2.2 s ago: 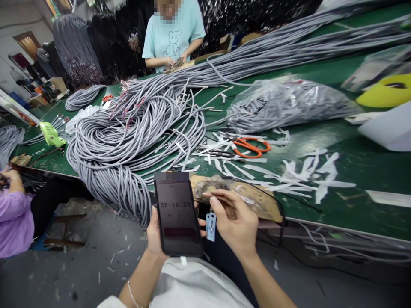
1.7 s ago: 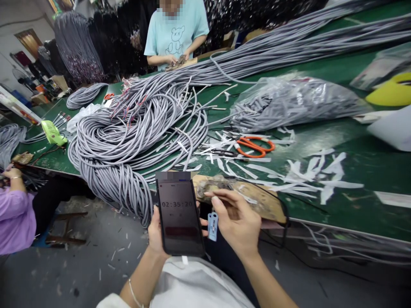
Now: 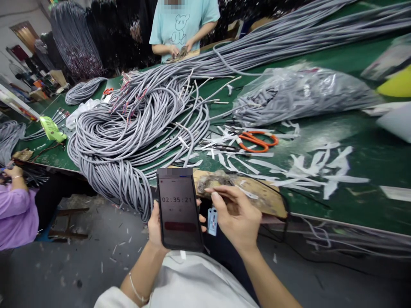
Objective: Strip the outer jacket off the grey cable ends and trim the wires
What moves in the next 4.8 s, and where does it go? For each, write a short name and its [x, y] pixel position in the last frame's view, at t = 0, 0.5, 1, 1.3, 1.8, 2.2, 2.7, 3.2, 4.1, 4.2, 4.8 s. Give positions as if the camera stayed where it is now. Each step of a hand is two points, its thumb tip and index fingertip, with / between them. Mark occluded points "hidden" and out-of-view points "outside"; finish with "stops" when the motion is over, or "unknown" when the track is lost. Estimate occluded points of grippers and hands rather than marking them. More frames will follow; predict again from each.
left hand: [158, 197]/[198, 202] [157, 197]/[200, 203] [157, 197]/[198, 202] [157, 197]/[196, 200] [156, 197]/[195, 199] [155, 196]/[194, 201] [156, 198]/[189, 200] [156, 200]/[194, 206] [158, 200]/[183, 202] stops
right hand: [212, 194]/[210, 191] [213, 195]/[211, 191] [212, 195]/[211, 191] [212, 195]/[211, 191] [211, 195]/[211, 191] [211, 194]/[210, 190] [182, 239]/[196, 210] [189, 225]/[201, 201] [184, 235]/[190, 214] [182, 240]/[185, 220] [186, 223]/[187, 203]

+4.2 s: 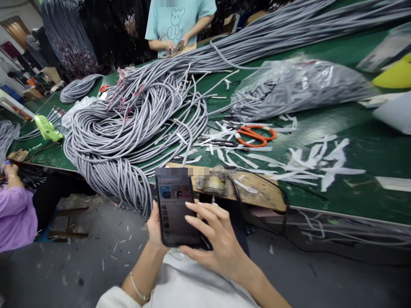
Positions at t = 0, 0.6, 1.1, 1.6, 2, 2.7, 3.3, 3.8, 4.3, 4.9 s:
left hand: [158, 198]/[183, 200] [162, 200]/[182, 200] [164, 202]/[183, 197] [165, 202]/[178, 199] [165, 201]/[180, 198] [161, 198]/[182, 197] stops
right hand: [183, 238]/[185, 217] [186, 220]/[187, 200] [193, 208]/[190, 194] [180, 217]/[175, 198] [189, 208]/[186, 187] [199, 206]/[193, 193] [199, 216]/[190, 207] [200, 223]/[192, 216] [203, 235]/[194, 232] [200, 228]/[192, 221]

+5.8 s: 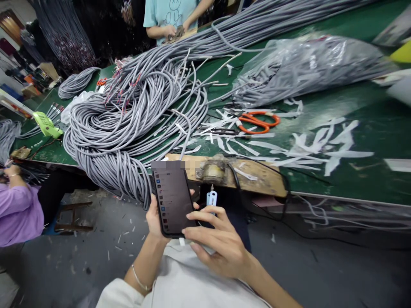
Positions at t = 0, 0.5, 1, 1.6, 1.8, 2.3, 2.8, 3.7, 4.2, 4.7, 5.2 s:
left hand: [153, 191]/[190, 191] [153, 192]/[185, 191] [153, 191]/[184, 190] [150, 190]/[185, 190] [150, 190]/[186, 190] [153, 192]/[182, 190] [160, 194]/[183, 194] [157, 189]/[181, 190] [156, 187]/[186, 187] [157, 185]/[185, 185] [155, 185]/[182, 185]
right hand: [194, 237]/[188, 238] [177, 239]/[170, 237] [177, 228]/[169, 220] [186, 224]/[181, 226] [186, 228]/[181, 230] [188, 213]/[180, 200] [188, 197]/[187, 176] [198, 200]/[192, 192] [194, 209]/[187, 206] [195, 208]/[187, 205] [189, 211]/[182, 210]

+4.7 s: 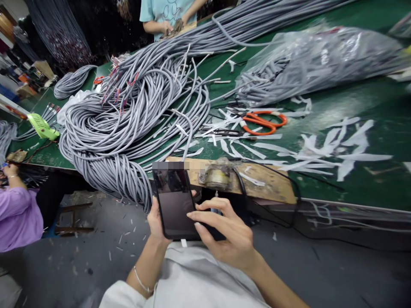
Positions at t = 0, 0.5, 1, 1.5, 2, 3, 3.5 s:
left hand: [157, 193]/[187, 193] [155, 193]/[184, 192] [154, 194]/[183, 194] [154, 194]/[182, 195] [156, 195]/[180, 198] [161, 198]/[179, 194] unknown
right hand: [199, 219]/[190, 218] [192, 223]/[185, 222] [192, 220]/[184, 218] [190, 218]/[183, 213] [193, 215]/[186, 202] [190, 196]/[179, 186] [185, 190]/[168, 182]

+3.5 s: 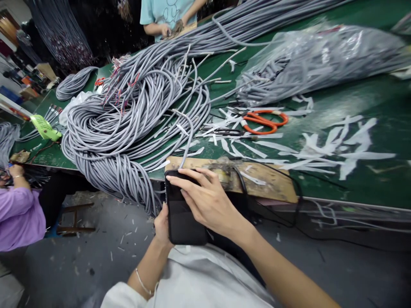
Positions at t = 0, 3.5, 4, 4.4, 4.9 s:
grey cable with stripped end: [187, 120] [187, 120] [187, 120] [187, 120] [181, 138]

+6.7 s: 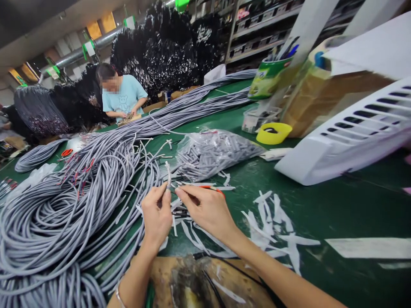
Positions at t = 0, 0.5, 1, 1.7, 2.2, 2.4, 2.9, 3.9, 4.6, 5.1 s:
grey cable with stripped end: [168, 186] [175, 189] [177, 192] [171, 191] [174, 192] [174, 194] [172, 190] [176, 194] [173, 194] [168, 190]
thin metal cutting tool: [188, 194] [191, 198] [192, 198] [196, 201] [194, 201] [191, 206] [196, 200] [194, 208] [191, 208] [187, 202]
left hand: [168, 190]/[173, 183] [173, 193]/[178, 186] [173, 198]/[176, 188] [166, 193]/[170, 188] [172, 194]/[173, 188] [171, 196]/[174, 190] [171, 193]/[176, 191] [172, 196]/[177, 193] [170, 197]/[176, 194] [170, 195]/[171, 192]
right hand: [178, 189]/[177, 198] [179, 190]/[180, 204] [181, 192]/[179, 203] [182, 190]/[184, 200] [179, 191]/[184, 205] [178, 194]/[181, 207] [183, 190]/[186, 202] [182, 196]/[184, 208] [179, 199]/[180, 208] [176, 197]/[182, 209]

